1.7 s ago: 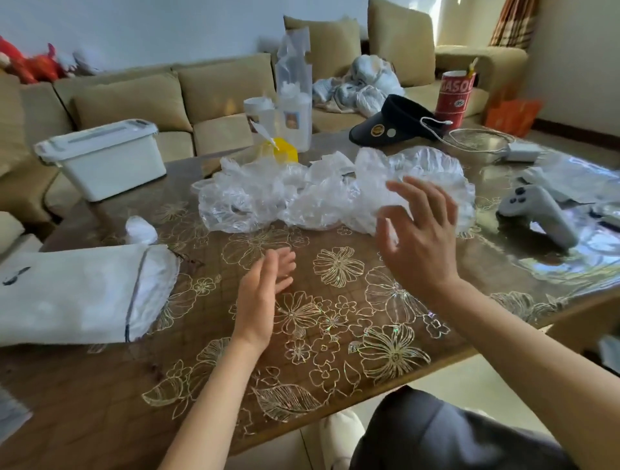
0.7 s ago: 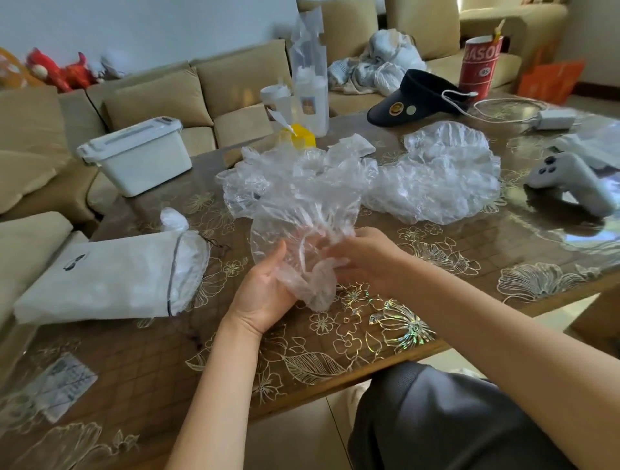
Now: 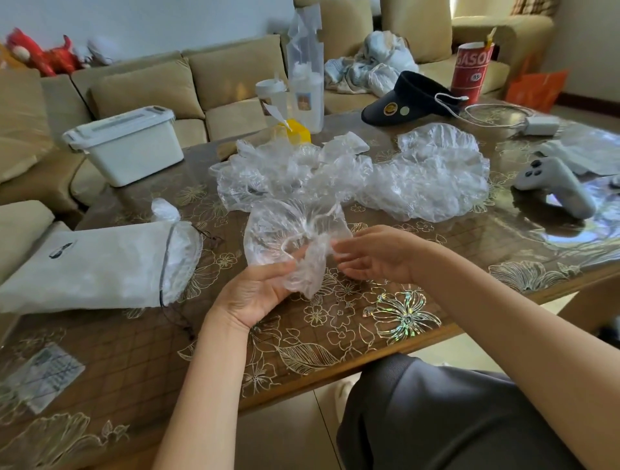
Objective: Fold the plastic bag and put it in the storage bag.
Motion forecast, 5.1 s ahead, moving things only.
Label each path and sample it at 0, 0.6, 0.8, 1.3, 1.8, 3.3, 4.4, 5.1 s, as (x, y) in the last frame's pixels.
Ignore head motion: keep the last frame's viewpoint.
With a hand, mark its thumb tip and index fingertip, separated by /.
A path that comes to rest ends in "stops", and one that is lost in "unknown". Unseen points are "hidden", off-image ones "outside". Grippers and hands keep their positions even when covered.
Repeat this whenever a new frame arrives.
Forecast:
clear elastic plastic bag: (295, 242) (287, 242) (282, 244) (318, 270) (314, 239) (291, 251) (298, 253) (274, 240)
left hand: (301, 266)/(307, 238) (272, 235)/(296, 228) (248, 240)/(279, 229) (284, 235)/(315, 239) (259, 248)/(266, 245) (270, 269)/(272, 270) (253, 251)/(253, 267) (256, 215)/(253, 213)
right hand: (329, 253)/(332, 251) (319, 269)/(322, 264) (335, 271)/(332, 259) (338, 248)/(349, 245) (358, 224)/(371, 249) (326, 255)/(328, 252) (329, 225)/(346, 242) (335, 192)/(341, 180)

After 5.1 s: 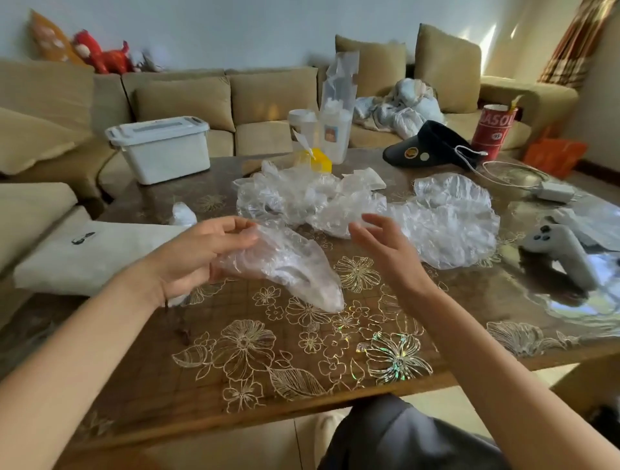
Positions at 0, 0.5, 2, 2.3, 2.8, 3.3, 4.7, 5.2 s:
clear elastic plastic bag: (284, 264) (317, 287) (326, 312) (331, 304) (324, 296) (338, 309) (312, 273) (318, 267)
left hand: (271, 239)/(268, 234) (294, 241)/(301, 238) (297, 269)/(277, 257) (302, 261)/(295, 258) (336, 246)/(324, 243) (318, 277)/(328, 280) (314, 271)/(326, 262) (314, 280)/(327, 258)
right hand: (347, 227)/(355, 216) (323, 306)/(323, 309) (356, 299)/(355, 324) (354, 253)/(354, 245) (332, 262)/(327, 262) (358, 276)/(345, 274) (308, 288)/(319, 300) (311, 281)/(341, 244)

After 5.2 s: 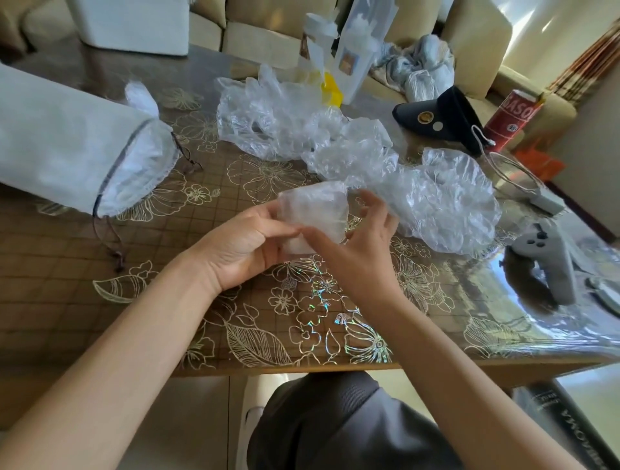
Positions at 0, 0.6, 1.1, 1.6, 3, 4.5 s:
clear elastic plastic bag: (314, 215) (309, 226) (302, 241) (247, 224) hidden hidden
white drawstring storage bag: (70, 145) (70, 145) (70, 145) (70, 145) (36, 167) (51, 149)
left hand: (308, 230)/(328, 208) (290, 224)/(295, 222) (283, 240)/(277, 242) (121, 149)/(112, 109) (90, 194)/(121, 144) (324, 224)/(330, 217)
right hand: (302, 231)/(346, 195) (334, 235)/(342, 228) (300, 242)/(303, 228) (252, 222)/(259, 219) (126, 193)/(117, 179) (410, 243)/(413, 241)

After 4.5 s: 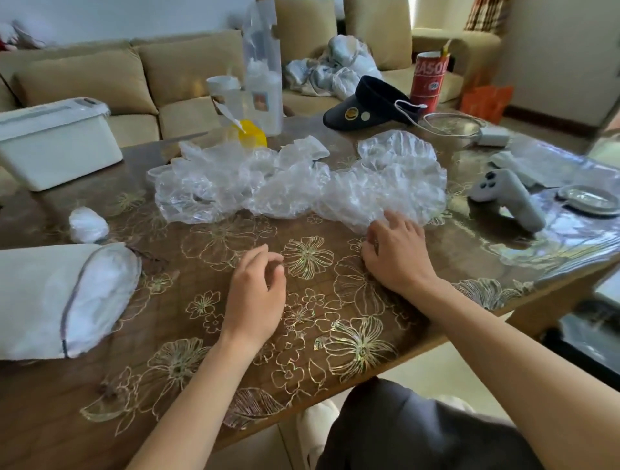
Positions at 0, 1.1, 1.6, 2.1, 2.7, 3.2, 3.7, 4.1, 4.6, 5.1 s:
clear elastic plastic bag: (356, 202) (278, 265) (275, 259) (267, 278) (258, 306) (255, 308) (243, 290) (263, 312) (254, 302) (235, 281)
left hand: (275, 260)/(281, 250) (257, 252)/(273, 250) (211, 257)/(226, 247) (187, 274)/(199, 269) (254, 301)/(234, 264) (271, 385)/(263, 344) (251, 350)/(236, 309) (211, 354)/(224, 354) (202, 300)/(191, 317) (180, 250)/(198, 256)
right hand: (367, 239)/(370, 235) (288, 255)/(297, 257) (322, 253)/(312, 253) (304, 261)/(311, 270) (264, 304)/(264, 261) (298, 293)/(286, 282) (287, 293)/(278, 289) (295, 316)/(315, 318) (280, 266)/(308, 288) (272, 226)/(288, 203)

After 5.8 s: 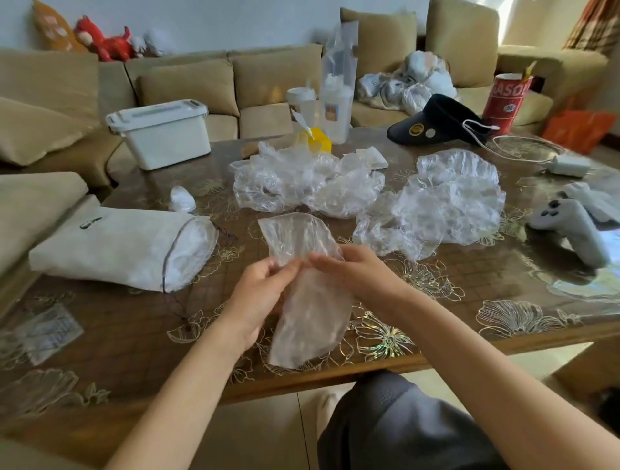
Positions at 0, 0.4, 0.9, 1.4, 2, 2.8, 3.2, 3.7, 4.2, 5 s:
clear elastic plastic bag: (307, 289) (301, 276) (290, 305) (259, 269) (279, 269) (280, 281) (262, 314) (234, 290) (207, 263) (164, 289)
left hand: (305, 257)/(306, 267) (294, 273)/(311, 272) (295, 285)/(307, 282) (256, 267)/(263, 260) (292, 280)/(272, 236) (258, 283)/(257, 283) (220, 303)/(230, 320) (183, 277)/(184, 264) (151, 252)/(152, 223) (132, 259)/(142, 226)
right hand: (308, 255)/(306, 270) (333, 265)/(309, 260) (333, 265)/(298, 273) (279, 311)/(255, 272) (279, 275)/(289, 292) (305, 282)/(303, 276) (238, 302)/(235, 285) (233, 294)/(237, 282) (195, 256)/(195, 254) (164, 291)/(168, 292)

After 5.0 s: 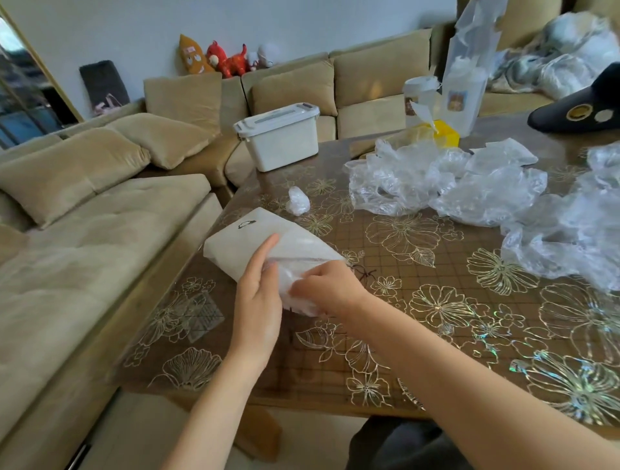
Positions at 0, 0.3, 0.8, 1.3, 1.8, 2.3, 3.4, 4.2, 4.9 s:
clear elastic plastic bag: (562, 237) (562, 237) (562, 237) (562, 237) (571, 234) (456, 247) (471, 288) (450, 292) (469, 301)
white drawstring storage bag: (266, 255) (263, 257) (260, 258) (252, 256) stops
left hand: (273, 260)/(284, 229) (302, 283)/(310, 247) (321, 298)/(294, 249) (363, 280)/(358, 246) (461, 267)/(458, 246) (444, 241)/(452, 238) (434, 254)/(398, 263) (480, 284)/(498, 266) (460, 308)/(428, 257)
right hand: (294, 292)/(300, 295) (303, 286)/(300, 279) (315, 270)/(309, 274) (452, 252)/(440, 229) (551, 259)/(543, 264) (491, 226)/(491, 229) (535, 245)/(543, 246) (502, 284)/(478, 267) (512, 318)/(511, 268)

